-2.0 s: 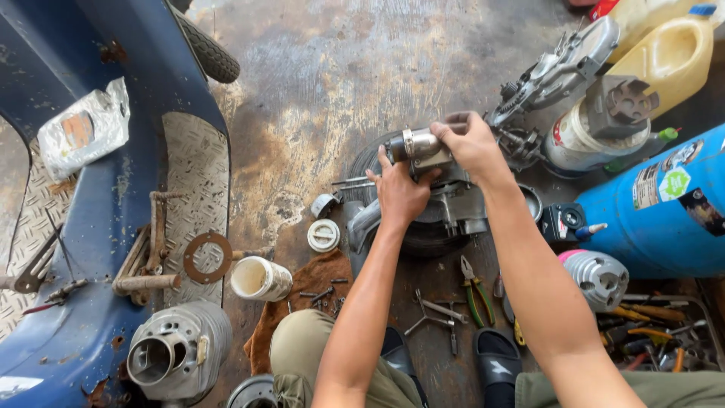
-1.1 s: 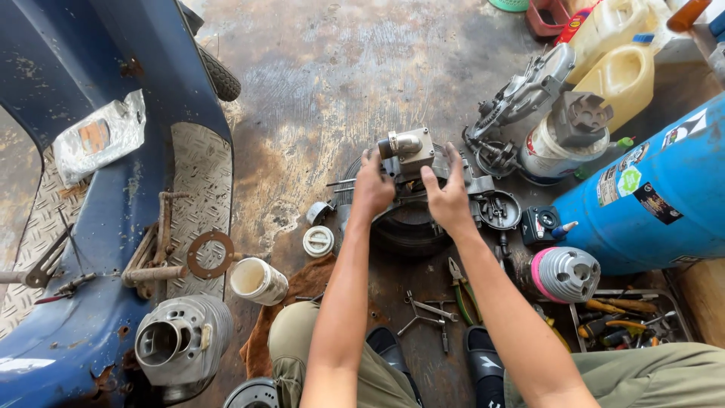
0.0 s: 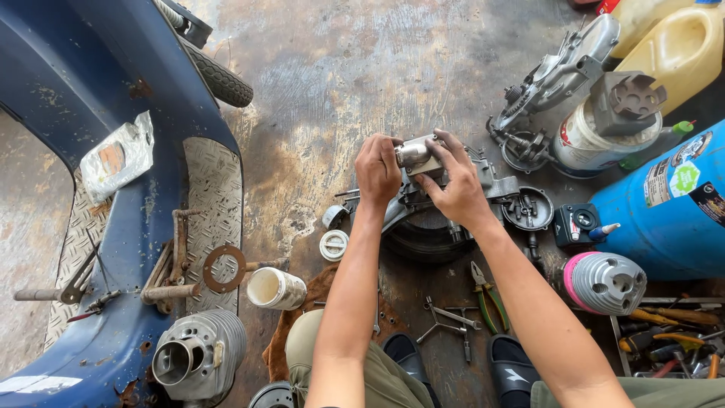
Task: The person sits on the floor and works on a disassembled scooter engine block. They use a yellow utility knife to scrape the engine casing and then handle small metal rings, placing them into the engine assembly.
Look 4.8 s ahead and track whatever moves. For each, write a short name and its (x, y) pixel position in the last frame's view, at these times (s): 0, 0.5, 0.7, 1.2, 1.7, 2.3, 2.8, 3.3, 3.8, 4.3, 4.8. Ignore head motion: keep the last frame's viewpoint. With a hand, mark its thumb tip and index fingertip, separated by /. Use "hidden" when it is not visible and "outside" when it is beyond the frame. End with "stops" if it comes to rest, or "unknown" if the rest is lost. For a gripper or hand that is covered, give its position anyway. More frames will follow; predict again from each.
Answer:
left hand: (385, 140)/(401, 146) (383, 142)/(397, 142) (386, 141)/(399, 142) (384, 136)/(396, 139) (360, 167)/(363, 167) (396, 250)/(442, 244) (408, 242)/(423, 243) (340, 211)/(344, 211) (380, 223)/(366, 218) (403, 230)/(390, 222) (414, 237)/(403, 226)
right hand: (415, 178)/(424, 142) (416, 178)/(425, 142) (413, 172)/(419, 139) (409, 155)/(412, 139) (513, 200)/(481, 206) (461, 285)/(454, 268) (455, 279)/(450, 255) (552, 241)/(534, 234) (548, 239)/(531, 230) (534, 234)/(526, 230) (496, 219)/(498, 221)

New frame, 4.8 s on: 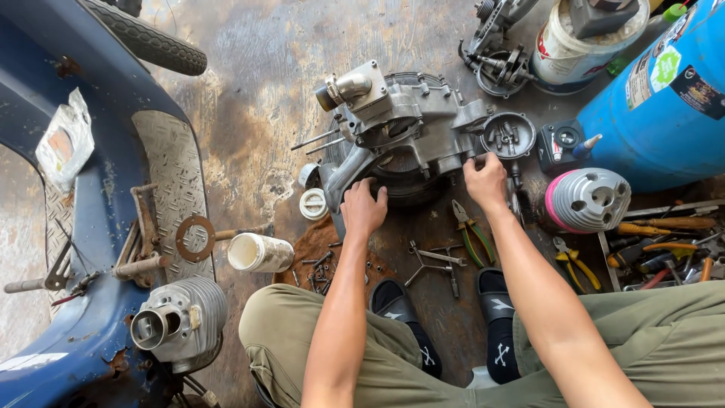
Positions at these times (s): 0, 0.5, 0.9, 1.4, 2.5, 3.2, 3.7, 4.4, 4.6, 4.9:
yellow utility knife: (506, 225) (506, 225) (506, 225) (506, 225) (520, 201) (503, 146) (497, 174) (491, 178) (487, 178) (484, 179)
left hand: (382, 189)/(372, 181) (391, 186)/(384, 180) (397, 181)/(391, 177) (400, 179)/(397, 176) (413, 181)/(408, 175) (443, 189)/(424, 154) stops
right hand: (469, 159)/(473, 162) (465, 163)/(466, 165) (495, 172)/(485, 179) (515, 238)/(520, 240) (509, 208)/(519, 212) (514, 165)/(493, 144) (473, 163)/(475, 155) (470, 164)/(474, 159) stops

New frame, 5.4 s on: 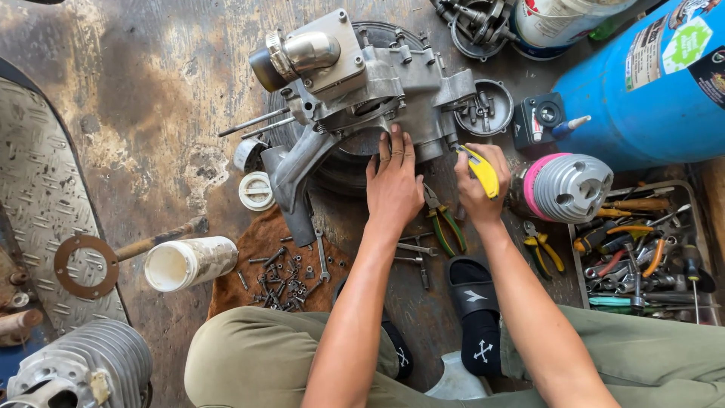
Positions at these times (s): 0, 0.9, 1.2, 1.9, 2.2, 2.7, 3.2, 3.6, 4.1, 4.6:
yellow utility knife: (481, 170) (484, 170) (489, 170) (491, 167) (500, 162) (487, 125) (483, 119) (482, 120) (495, 125) (470, 159)
right hand: (461, 152)/(466, 146) (457, 158)/(462, 147) (464, 157)/(468, 146) (465, 154)/(469, 143) (472, 145)/(474, 138) (457, 124)/(459, 114) (454, 117)/(457, 110) (454, 124)/(454, 113) (467, 128)/(461, 115) (465, 147)/(453, 127)

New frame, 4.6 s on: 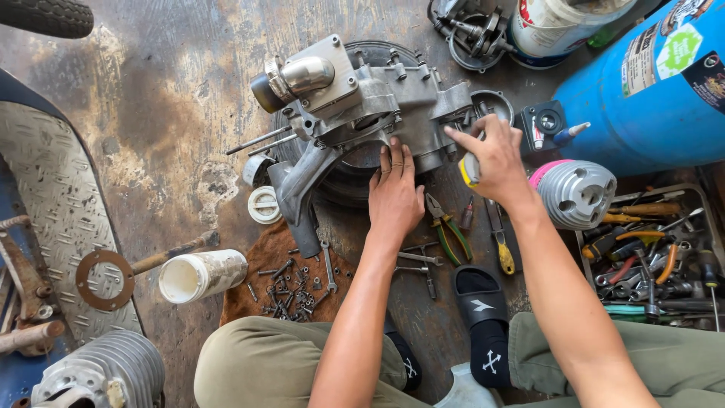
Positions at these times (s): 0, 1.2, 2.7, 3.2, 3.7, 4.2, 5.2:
yellow utility knife: (469, 169) (479, 162) (483, 170) (474, 177) (462, 183) (451, 185) (437, 194)
left hand: (420, 188)/(404, 147) (411, 186)/(383, 155) (408, 188)/(390, 146) (403, 190)/(393, 147) (405, 193)/(395, 149) (401, 189)/(394, 145) (398, 187)/(396, 147)
right hand: (464, 158)/(450, 139) (453, 146)/(463, 137) (465, 156)/(466, 154) (450, 160)/(461, 154) (442, 165)/(452, 159) (428, 170)/(440, 163) (415, 178)/(429, 166)

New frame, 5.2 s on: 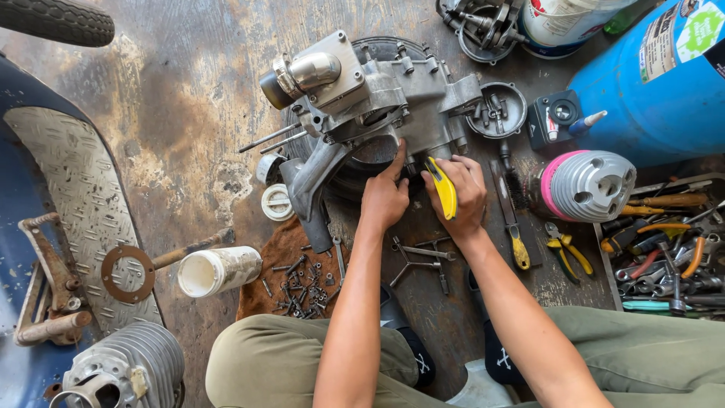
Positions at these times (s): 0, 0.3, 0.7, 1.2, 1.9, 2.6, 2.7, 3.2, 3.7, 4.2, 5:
yellow utility knife: (443, 188) (441, 189) (496, 192) (484, 190) (493, 188) (486, 208) stops
left hand: (404, 182)/(401, 142) (403, 181)/(401, 142) (404, 181)/(403, 142) (407, 180)/(404, 143) (417, 201)/(410, 158) (196, 293)/(198, 270) (192, 291)/(194, 270) (194, 272)/(205, 262) (195, 272)/(204, 267) (201, 271)/(208, 265) (228, 273)/(229, 262)
right hand: (420, 172)/(433, 160) (420, 172)/(434, 159) (482, 172)/(485, 167) (485, 207)/(500, 207) (491, 194)/(506, 201) (279, 281)/(274, 275) (266, 271)/(265, 267) (263, 272)/(267, 266) (268, 270)/(275, 259) (282, 269)/(281, 263) (284, 276)/(285, 271)

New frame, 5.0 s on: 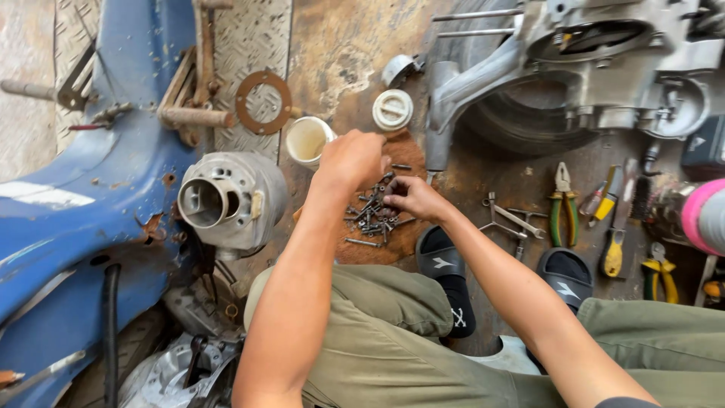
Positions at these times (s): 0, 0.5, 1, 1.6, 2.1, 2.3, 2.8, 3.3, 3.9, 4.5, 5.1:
small metal ring: hidden hidden (518, 190) (519, 190) (520, 191) (521, 189) (520, 190) (494, 183) (500, 191) (507, 201) (514, 198)
small metal ring: hidden hidden (503, 182) hidden hidden hidden (532, 202) (511, 190) (502, 196) (491, 202) (488, 198)
left hand: (384, 161)/(377, 156) (445, 187)/(447, 179) (497, 175)/(503, 165) (533, 175)/(535, 182) (535, 184)/(539, 190) (543, 191)/(546, 193) (526, 194)/(531, 196) (505, 189)/(510, 189) (525, 198)/(527, 193) (483, 184)/(510, 202) (508, 203)/(499, 204)
right hand: (386, 199)/(387, 196) (459, 197)/(458, 190) (536, 188)/(528, 180) (535, 190)/(529, 193) (534, 196)/(523, 189) (532, 196)/(521, 183) (544, 186)/(525, 187) (523, 185)/(518, 190) (513, 190)/(503, 192) (527, 189)/(499, 211) (539, 187)/(516, 196)

